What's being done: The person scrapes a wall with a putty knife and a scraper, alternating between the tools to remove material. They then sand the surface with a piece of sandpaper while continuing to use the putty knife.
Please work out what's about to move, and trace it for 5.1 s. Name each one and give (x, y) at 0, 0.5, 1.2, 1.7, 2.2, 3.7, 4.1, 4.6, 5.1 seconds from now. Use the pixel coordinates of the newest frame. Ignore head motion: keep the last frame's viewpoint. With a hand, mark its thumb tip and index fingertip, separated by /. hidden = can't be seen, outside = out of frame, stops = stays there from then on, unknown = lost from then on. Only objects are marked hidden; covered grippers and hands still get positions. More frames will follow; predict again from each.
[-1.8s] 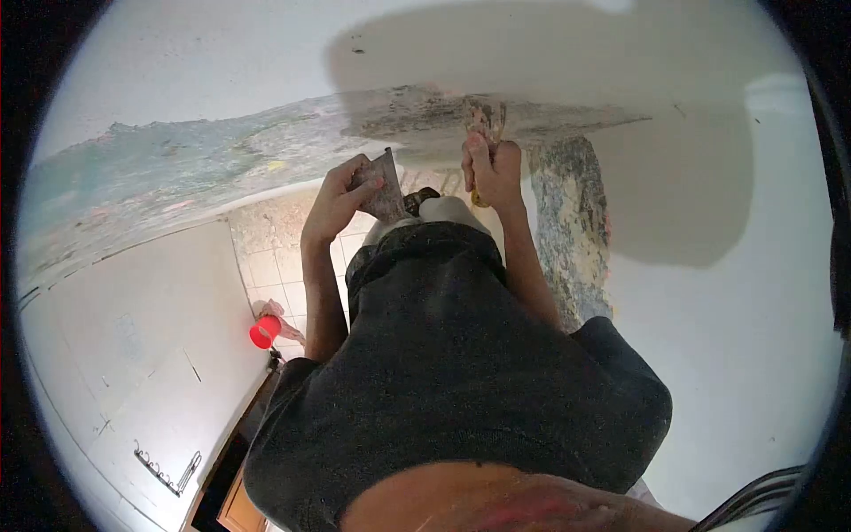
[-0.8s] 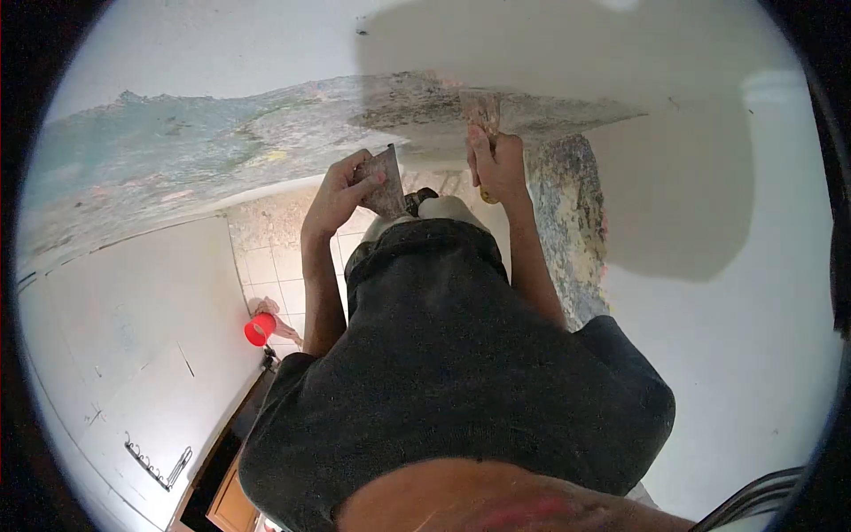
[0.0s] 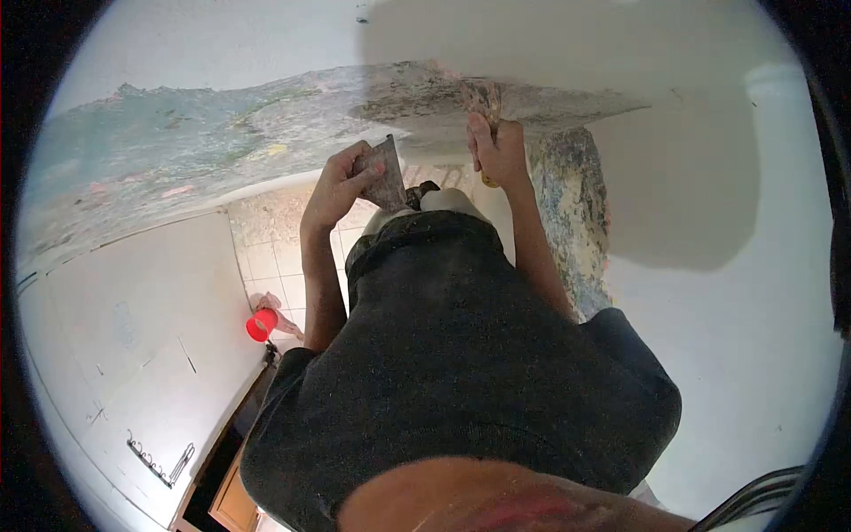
left hand: (384, 165)/(377, 170) (377, 148)/(371, 153) (367, 151)/(361, 155) (376, 157)/(368, 160) (382, 154)/(376, 159) (372, 154)/(367, 160) (374, 147)/(370, 151) (381, 153)/(375, 153) (382, 154)/(376, 156)
right hand: (471, 112)/(473, 146) (472, 117)/(473, 149) (473, 119)/(486, 150) (477, 115)/(484, 147) (479, 115)/(489, 144) (478, 112)/(495, 142) stops

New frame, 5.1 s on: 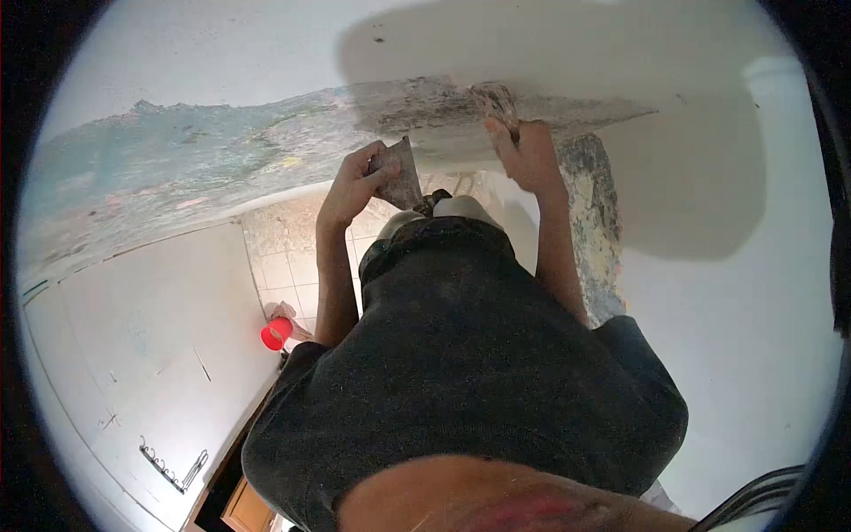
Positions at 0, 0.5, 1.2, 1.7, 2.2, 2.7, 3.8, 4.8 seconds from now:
yellow-handled putty knife: (501, 114) (506, 116) (505, 115) (501, 115) (504, 116) (511, 122) (484, 112) (486, 126)
right hand: (487, 125)/(510, 151) (491, 124)/(511, 150) (489, 124)/(508, 150) (485, 125)/(503, 150) (486, 121)/(513, 151) (494, 128)/(509, 154) (470, 117)/(477, 152) (471, 127)/(475, 156)

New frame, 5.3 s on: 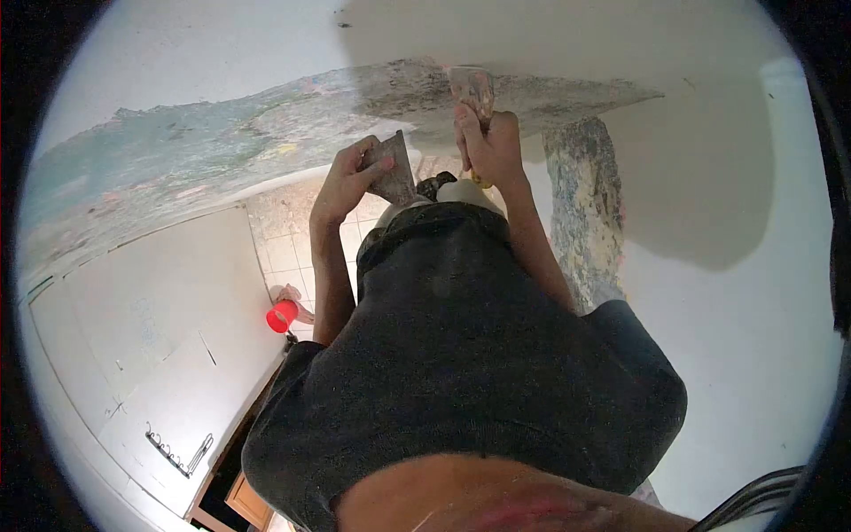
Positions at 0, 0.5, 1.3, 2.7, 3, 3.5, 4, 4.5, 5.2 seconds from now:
left hand: (391, 156)/(386, 160) (379, 157)/(376, 161) (387, 157)/(382, 160) (383, 152)/(379, 156) (389, 151)/(384, 154) (386, 156)/(381, 155) (378, 156)/(375, 159) (373, 155)/(369, 160) (374, 166)/(371, 169)
right hand: (458, 110)/(460, 138) (460, 110)/(461, 138) (454, 106)/(459, 137) (461, 108)/(464, 132) (458, 110)/(463, 138) (451, 108)/(454, 134) (452, 109)/(452, 140) (445, 110)/(447, 141) (442, 96)/(443, 129)

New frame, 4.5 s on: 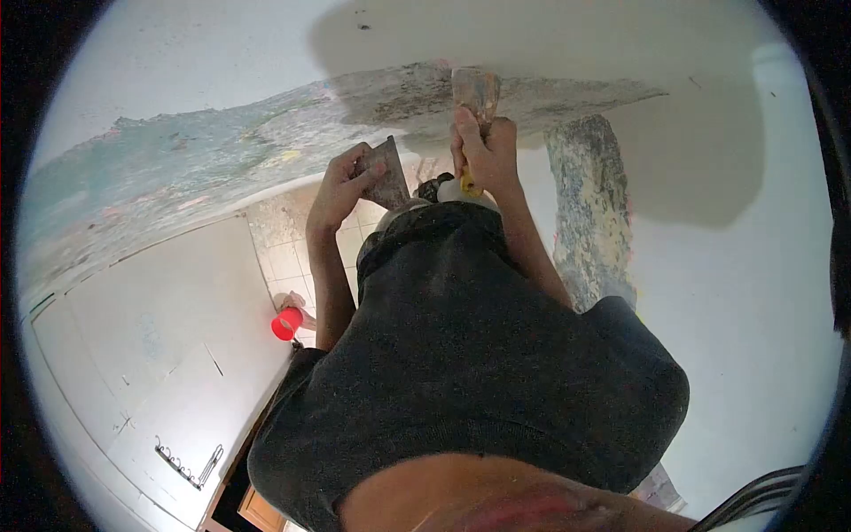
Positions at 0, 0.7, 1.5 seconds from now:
yellow-handled putty knife: (475, 106) (479, 97) (529, 122)
wide metal scraper blade: (383, 174) (385, 179) (431, 147)
left hand: (382, 160)/(378, 165) (384, 171)/(381, 174) (416, 128)/(423, 122)
right hand: (458, 113)/(459, 144) (455, 99)/(455, 132) (516, 120)/(508, 144)

